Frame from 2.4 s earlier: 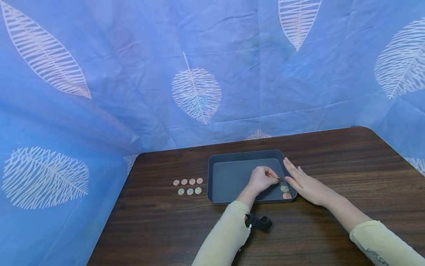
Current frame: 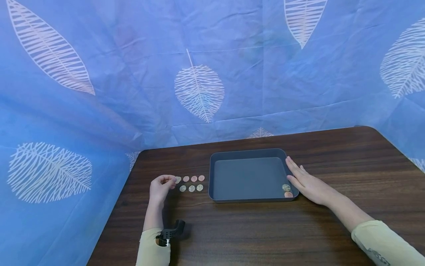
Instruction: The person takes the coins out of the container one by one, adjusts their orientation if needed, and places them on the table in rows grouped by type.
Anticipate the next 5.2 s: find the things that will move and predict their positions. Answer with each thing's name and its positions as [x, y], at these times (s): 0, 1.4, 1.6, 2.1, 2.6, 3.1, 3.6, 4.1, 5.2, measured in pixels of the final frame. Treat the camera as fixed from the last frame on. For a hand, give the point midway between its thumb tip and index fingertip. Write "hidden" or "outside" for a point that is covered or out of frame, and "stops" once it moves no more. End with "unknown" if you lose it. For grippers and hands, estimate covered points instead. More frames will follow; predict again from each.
gold coin: [177, 180] [175, 189] stops
left hand: [181, 178] [178, 187] [178, 187] [178, 186] [200, 169] [245, 170] [282, 181] [292, 189] [292, 188]

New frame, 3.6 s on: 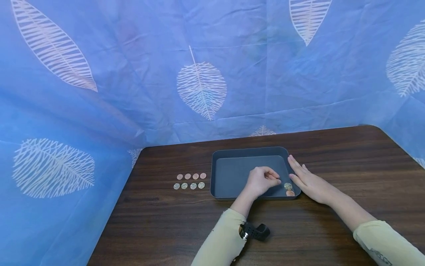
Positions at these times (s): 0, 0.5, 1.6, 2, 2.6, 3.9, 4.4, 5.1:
gold coin: [288, 186] [288, 186] [289, 186] [289, 188] [289, 187] [250, 169] [222, 166] [183, 173]
left hand: [284, 179] [294, 188] [294, 186] [293, 188] [291, 187] [255, 167] [226, 164] [188, 172]

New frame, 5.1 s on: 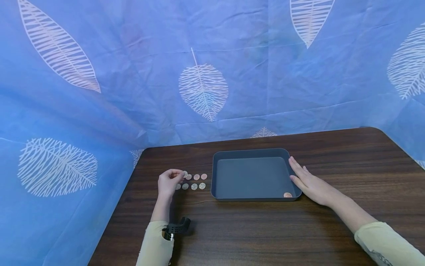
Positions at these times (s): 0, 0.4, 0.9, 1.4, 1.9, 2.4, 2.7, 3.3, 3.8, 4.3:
gold coin: [185, 174] [171, 181] [168, 187] stops
left hand: [189, 173] [176, 179] [172, 186] [172, 186] [173, 186] [180, 178] [215, 168] [280, 178] [294, 190] [293, 193]

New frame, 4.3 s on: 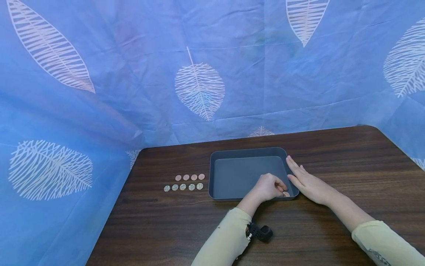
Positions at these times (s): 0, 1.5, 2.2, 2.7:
copper coin: [286, 194] [256, 171] [197, 165] [172, 173]
left hand: [291, 192] [262, 170] [202, 163] [179, 170]

